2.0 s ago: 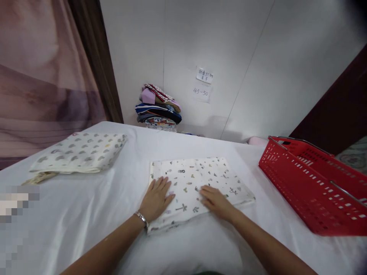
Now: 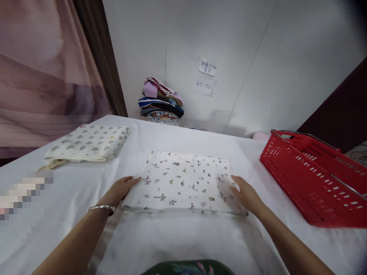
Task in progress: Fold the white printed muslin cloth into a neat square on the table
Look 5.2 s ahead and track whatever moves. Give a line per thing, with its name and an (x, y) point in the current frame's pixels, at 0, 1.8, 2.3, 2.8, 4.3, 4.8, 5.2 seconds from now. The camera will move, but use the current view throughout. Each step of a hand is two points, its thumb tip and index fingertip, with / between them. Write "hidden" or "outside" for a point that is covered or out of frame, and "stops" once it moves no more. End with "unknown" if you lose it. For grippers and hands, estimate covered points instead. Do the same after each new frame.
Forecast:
white printed muslin cloth: (187, 180) (214, 180) (213, 175) (214, 178) (216, 182) (176, 174) (177, 172)
left hand: (142, 176)/(135, 178) (231, 203)/(228, 184) (234, 196)/(230, 181) (235, 201)/(231, 188) (202, 179)/(193, 171) (165, 157)/(165, 153) (165, 154)/(166, 148)

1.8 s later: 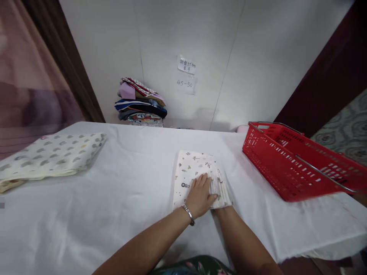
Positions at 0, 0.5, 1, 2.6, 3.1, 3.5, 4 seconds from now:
white printed muslin cloth: (199, 177) (198, 173) (200, 175) (202, 179) (162, 176) (163, 174) (159, 173)
left hand: (216, 196)/(212, 179) (219, 190)/(214, 176) (220, 194)/(216, 182) (188, 178)/(179, 171) (147, 161)/(147, 156) (147, 158)/(148, 152) (150, 169)/(152, 162)

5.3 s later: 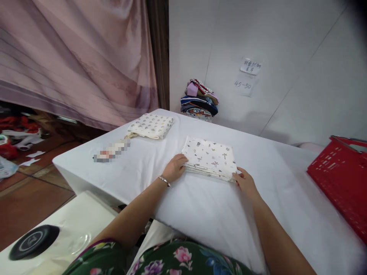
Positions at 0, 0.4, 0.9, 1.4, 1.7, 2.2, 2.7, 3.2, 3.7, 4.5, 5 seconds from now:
left hand: (182, 166)/(189, 161) (179, 159)/(182, 156) (184, 160)/(187, 160) (181, 159)/(184, 158) (182, 158)/(184, 160) (182, 161)/(184, 161) (182, 159)/(184, 160) (181, 162)/(185, 161) stops
right hand: (234, 173)/(236, 168) (235, 172)/(235, 165) (208, 167)/(205, 167) (209, 167)/(206, 167) (209, 166)/(206, 168) (208, 170)/(205, 168) (210, 167)/(206, 168) (209, 169)/(206, 168) (208, 170)/(205, 168) (208, 168)/(206, 169) (209, 167)/(207, 169)

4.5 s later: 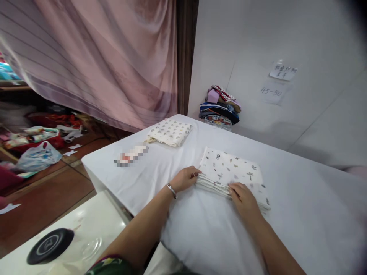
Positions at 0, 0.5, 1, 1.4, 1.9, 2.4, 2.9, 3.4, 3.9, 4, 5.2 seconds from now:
left hand: (195, 179)/(203, 176) (197, 177)/(204, 176) (198, 178)/(203, 179) (196, 182)/(202, 178) (196, 181)/(202, 177) (195, 182)/(201, 178) (203, 178)/(201, 178) stops
right hand: (231, 190)/(228, 190) (232, 189)/(229, 190) (234, 192)/(230, 192) (232, 195)/(228, 190) (234, 194)/(228, 190) (236, 197)/(229, 190) (265, 204)/(259, 198) (253, 200)/(247, 197) (251, 197)/(246, 197) (251, 197)/(246, 197) (251, 201)/(246, 198)

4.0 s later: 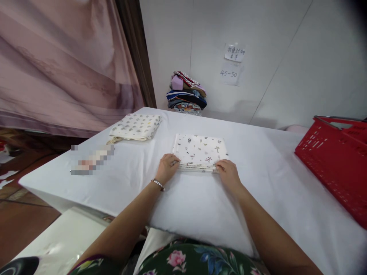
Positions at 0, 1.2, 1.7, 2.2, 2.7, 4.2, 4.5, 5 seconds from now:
left hand: (176, 163)/(180, 162) (177, 164)/(180, 163) (180, 163)/(182, 163) (180, 162)/(182, 163) (180, 162)/(182, 162) (186, 166)/(188, 168) (185, 166)/(188, 165) (185, 165)/(186, 162)

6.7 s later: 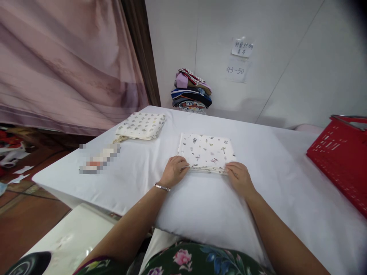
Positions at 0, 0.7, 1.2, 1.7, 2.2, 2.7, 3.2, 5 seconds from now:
white printed muslin cloth: (206, 153) (205, 154) (206, 154) (207, 157) (206, 158) (206, 158) (206, 158) (224, 152)
left hand: (188, 167)/(189, 167) (182, 161)/(180, 163) (179, 163)/(177, 159) (183, 161)/(180, 149) (196, 161)/(191, 151) (200, 149)/(194, 139) (199, 150)/(192, 141) (204, 154)/(200, 145)
right hand: (228, 169)/(224, 169) (232, 165)/(234, 162) (232, 166)/(236, 154) (232, 160)/(234, 150) (214, 152)/(218, 144) unknown

